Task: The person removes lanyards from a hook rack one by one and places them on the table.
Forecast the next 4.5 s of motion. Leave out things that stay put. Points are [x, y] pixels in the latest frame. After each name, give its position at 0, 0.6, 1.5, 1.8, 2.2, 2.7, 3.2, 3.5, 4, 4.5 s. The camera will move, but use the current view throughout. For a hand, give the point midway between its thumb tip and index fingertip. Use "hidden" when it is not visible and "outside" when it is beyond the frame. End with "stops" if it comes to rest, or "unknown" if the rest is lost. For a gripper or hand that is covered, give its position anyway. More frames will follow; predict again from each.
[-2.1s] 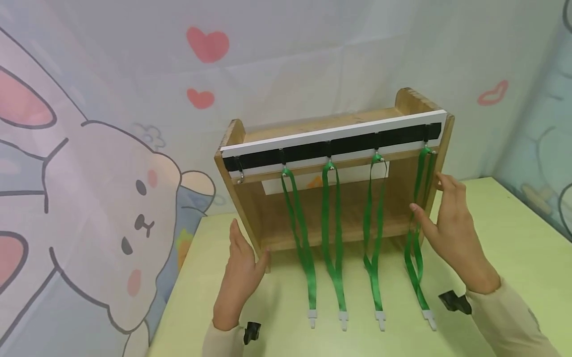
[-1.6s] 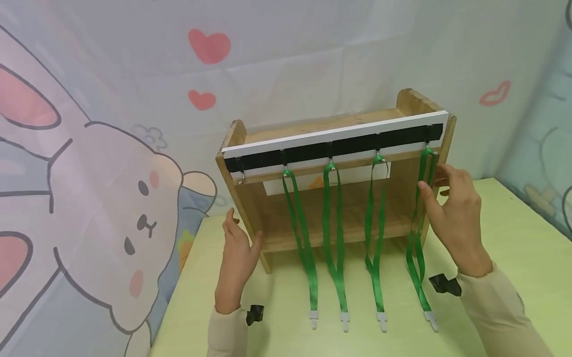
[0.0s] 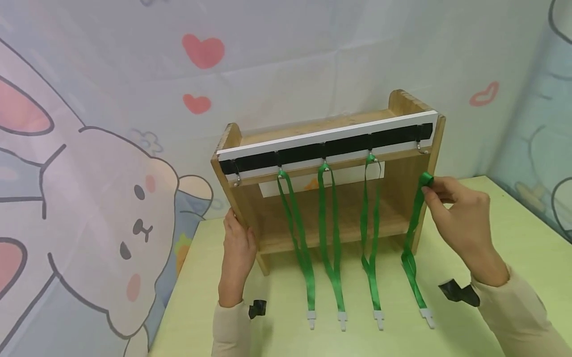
green lanyard with white clip: [408, 252] [401, 254] [407, 271] [406, 279] [406, 282] [405, 282] [404, 283] stops
right hand: [415, 186] [402, 210] [399, 240] [396, 248] [397, 252] [398, 255] [398, 257] [396, 259] [388, 245] [379, 210]

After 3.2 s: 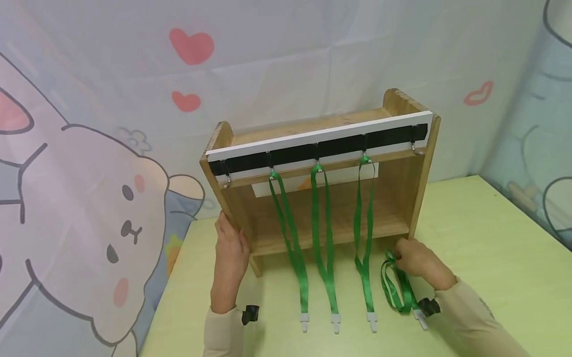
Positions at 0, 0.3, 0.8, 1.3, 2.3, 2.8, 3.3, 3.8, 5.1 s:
green lanyard with white clip: [363, 242] [363, 242] [363, 242] [363, 242] [359, 242] [358, 242] [362, 252] [358, 261] [355, 278]
right hand: [392, 257] [390, 259] [381, 246] [373, 211] [350, 187] [356, 182] [357, 197] [353, 217] [351, 245]

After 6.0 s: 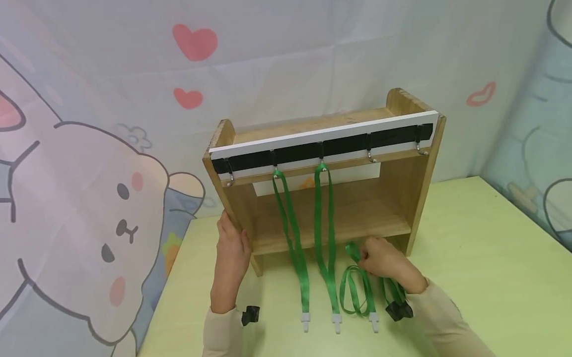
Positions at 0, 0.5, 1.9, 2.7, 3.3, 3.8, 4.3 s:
green lanyard with white clip: [357, 287] [355, 288] [349, 299] stops
green lanyard with white clip: [325, 248] [325, 248] [325, 248] [325, 248] [324, 248] [328, 255] [325, 265]
right hand: [358, 260] [360, 269] [341, 221] [320, 196] [317, 193] [324, 200] [314, 224]

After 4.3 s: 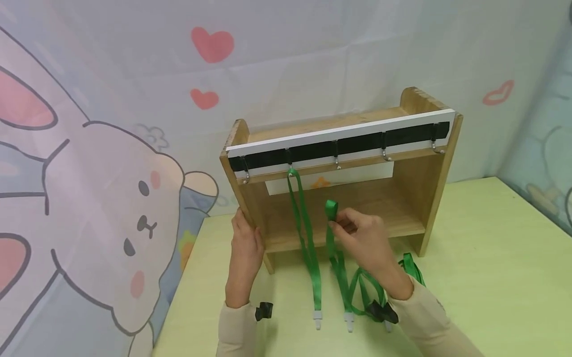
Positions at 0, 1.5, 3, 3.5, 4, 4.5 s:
green lanyard with white clip: [338, 263] [331, 282] [326, 284] [312, 293] stops
right hand: [326, 222] [329, 262] [334, 271] [327, 247] [308, 214] [295, 198]

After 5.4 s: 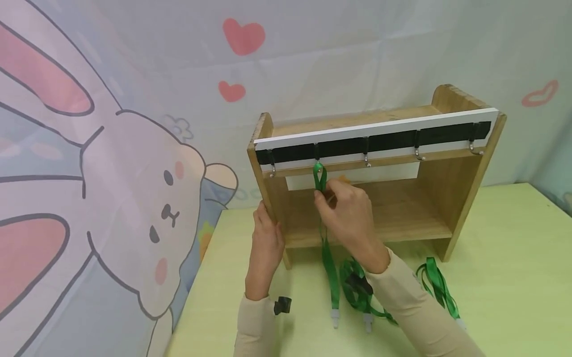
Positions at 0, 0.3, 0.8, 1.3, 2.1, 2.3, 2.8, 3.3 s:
green lanyard with white clip: [326, 248] [328, 253] [327, 260] [326, 262] [319, 277] [319, 282] [319, 287] [320, 289]
right hand: [316, 197] [318, 205] [312, 225] [311, 234] [314, 249] [317, 254] [319, 264] [323, 267]

